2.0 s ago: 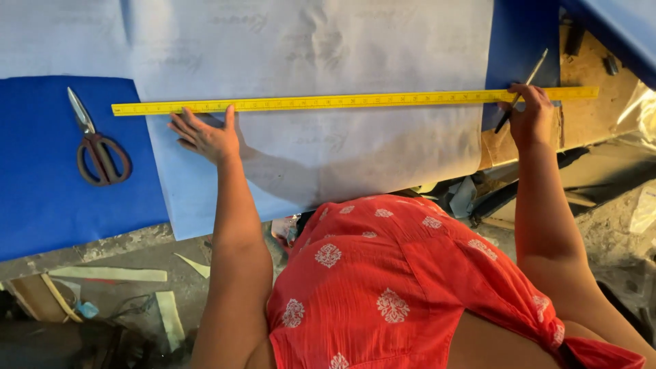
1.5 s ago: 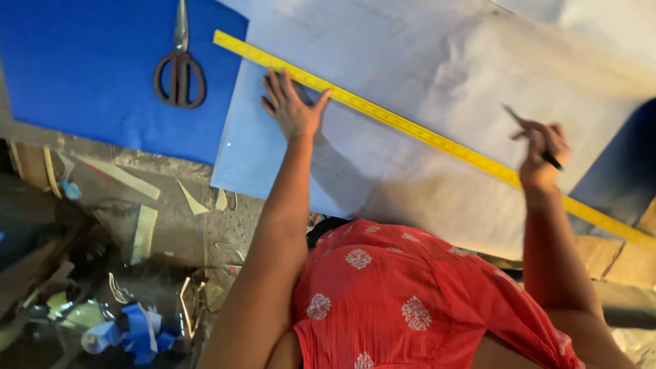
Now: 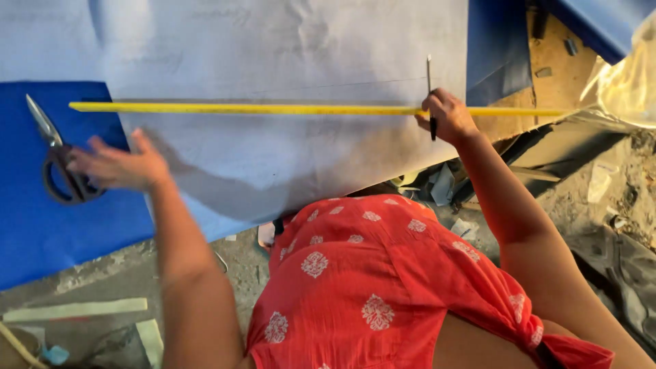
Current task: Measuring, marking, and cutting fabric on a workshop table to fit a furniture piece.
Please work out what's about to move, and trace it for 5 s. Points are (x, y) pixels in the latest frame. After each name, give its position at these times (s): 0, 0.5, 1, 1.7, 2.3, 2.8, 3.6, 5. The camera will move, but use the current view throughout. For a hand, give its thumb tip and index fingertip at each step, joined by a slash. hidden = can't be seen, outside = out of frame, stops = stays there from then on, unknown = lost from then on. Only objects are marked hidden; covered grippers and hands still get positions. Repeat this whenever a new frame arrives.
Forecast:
long yellow ruler: (328, 110) (624, 39) (532, 123) (387, 145) stops
brown-handled scissors: (59, 154) (106, 208) (296, 124) (409, 153) (412, 158) (408, 164) (377, 159) (295, 141)
black and silver pen: (430, 98) (568, 85) (497, 45) (426, 104) stops
large pale-backed fabric sheet: (292, 72) (292, 72) (292, 72) (262, 132) (267, 143) (284, 141) (291, 131) (319, 88)
left hand: (133, 125)/(87, 137) (122, 205)/(120, 214) (298, 136)/(311, 130) (382, 175)/(375, 158) (363, 150)/(364, 150) (368, 154)/(365, 154) (368, 156)/(367, 160) (370, 178)/(376, 179)
right hand: (416, 113)/(425, 106) (578, 53)/(572, 61) (500, 82)/(489, 59) (404, 169)/(404, 144) (411, 172)/(414, 169) (404, 172)/(419, 176) (380, 164)/(391, 168) (288, 146)/(309, 141)

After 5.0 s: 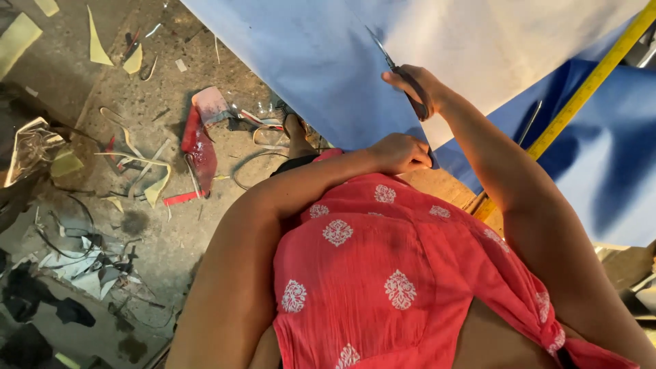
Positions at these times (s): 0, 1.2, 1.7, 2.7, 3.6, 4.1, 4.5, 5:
brown-handled scissors: (400, 74) (361, 39) (340, 12) outside (387, 89) outside (470, 22) (420, 91)
large pale-backed fabric sheet: (420, 46) (465, 47) stops
left hand: (427, 165)/(430, 169) (357, 101)/(372, 69) (355, 104)/(373, 76) (360, 112)/(378, 76) (349, 76)/(351, 73) outside outside (334, 95)/(355, 74)
right hand: (381, 75)/(402, 87) (356, 41)/(358, 40) (326, 20)/(341, 19) outside (373, 98)/(388, 81) outside unknown

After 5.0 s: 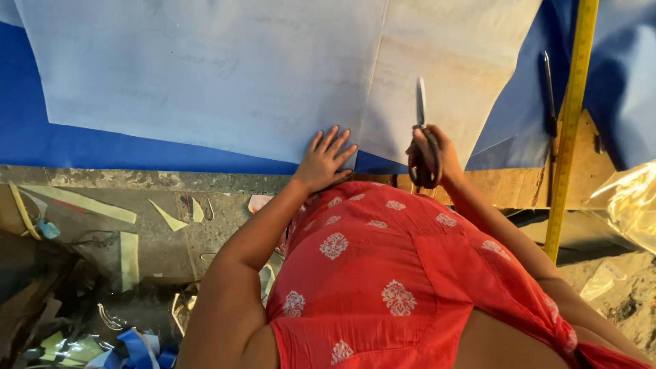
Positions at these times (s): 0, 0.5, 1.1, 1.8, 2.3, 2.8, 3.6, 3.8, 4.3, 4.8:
brown-handled scissors: (423, 138) (405, 144) (372, 135) (367, 147) (369, 140) (372, 138) (383, 117) (387, 110) (392, 104) (409, 85)
blue fabric panel with pale backing: (210, 72) (211, 57) (210, 58) (207, 70) (211, 74) (220, 72) (212, 81) (210, 83) (208, 86) (212, 94)
left hand: (355, 172)/(359, 147) (352, 164)/(361, 137) (349, 156)/(357, 146) (350, 167)/(357, 159) (351, 175)/(358, 169) (346, 193)/(356, 189) (309, 204)/(326, 206) (299, 209)/(317, 216) (279, 212)/(297, 219) (251, 222)/(270, 231)
right hand: (412, 129)/(411, 134) (397, 134)/(398, 138) (376, 111)/(372, 128) (371, 121)/(371, 145) (369, 118)/(369, 133) (365, 104)/(370, 114) (387, 87)/(384, 99) (392, 74)/(388, 92) (401, 65)/(401, 95) (402, 56)/(424, 42)

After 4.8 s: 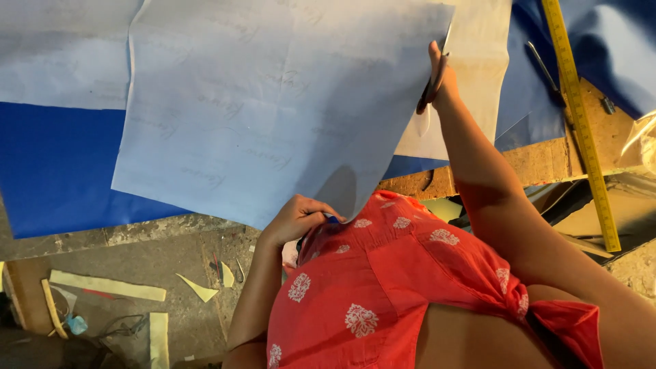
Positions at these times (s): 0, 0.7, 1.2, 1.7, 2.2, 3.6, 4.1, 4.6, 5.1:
brown-handled scissors: (437, 70) (458, 56) (488, 80) (488, 80) (488, 80) (488, 80) (488, 80) (488, 80) (522, 78)
black and silver pen: (545, 74) (545, 74) (545, 74) (545, 74) (545, 74) (545, 74) (545, 74) (549, 51) (545, 58)
large pale-backed fabric sheet: (480, 56) (480, 56) (480, 56) (480, 56) (480, 56) (480, 56) (323, 33) (309, 78) (293, 109)
blue fabric panel with pale backing: (277, 103) (283, 112) (225, 87) (311, 62) (312, 73) hidden outside outside hidden
left hand: (321, 217)/(341, 222) (302, 231)/(320, 235) (318, 99)/(323, 99) (322, 71)/(321, 51) (271, 97)/(262, 109) (311, 53)/(294, 37) (252, 110)/(255, 118) (338, 163)/(343, 187) (257, 185)/(245, 184)
right hand: (421, 54)/(434, 44) (455, 27)/(445, 53) (406, 147)/(402, 104) (413, 106)/(415, 109) (417, 113)/(422, 117) unknown

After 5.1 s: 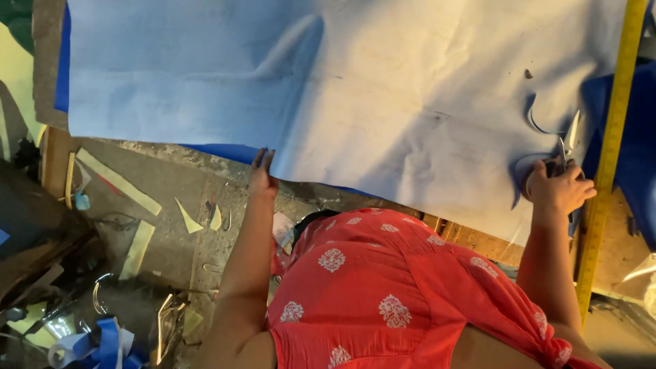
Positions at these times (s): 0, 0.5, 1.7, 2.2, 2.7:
brown-handled scissors: (561, 162) (560, 165) hidden hidden (518, 160)
large pale-backed fabric sheet: (328, 97) (315, 121) (287, 95) (297, 45) (276, 5)
left hand: (272, 151)/(263, 146) (260, 239)/(259, 231) (212, 21)/outside outside (229, 90)/(226, 62)
right hand: (538, 159)/(573, 172) (550, 182)/(589, 173) (607, 135)/(606, 146) unknown

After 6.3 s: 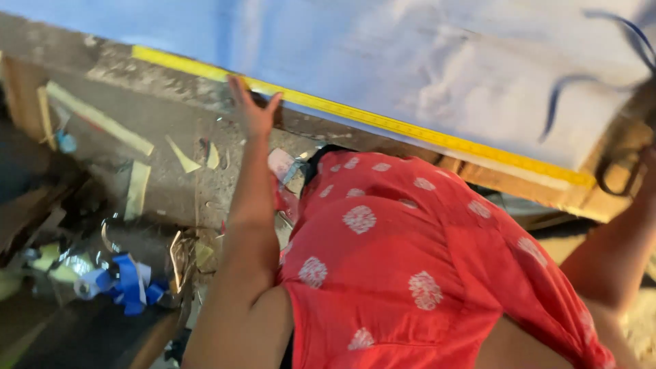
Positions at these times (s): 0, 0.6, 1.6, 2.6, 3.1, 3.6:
long yellow ruler: (364, 117) (345, 107) (330, 101) (454, 41) (612, 34) (615, 54)
brown-handled scissors: (625, 159) (625, 159) (625, 159) (625, 159) (625, 159) (641, 160)
black and silver pen: hidden (560, 24) (403, 107) (542, 95) (580, 49) hidden
large pale-backed fabric sheet: (359, 62) (359, 62) (359, 62) (359, 62) (359, 62) (424, 83)
left hand: (283, 91)/(234, 72) (282, 89)/(232, 71) (285, 87)/(235, 69) (387, 133)/(394, 123) (497, 181)/(495, 176) (544, 187)/(559, 185)

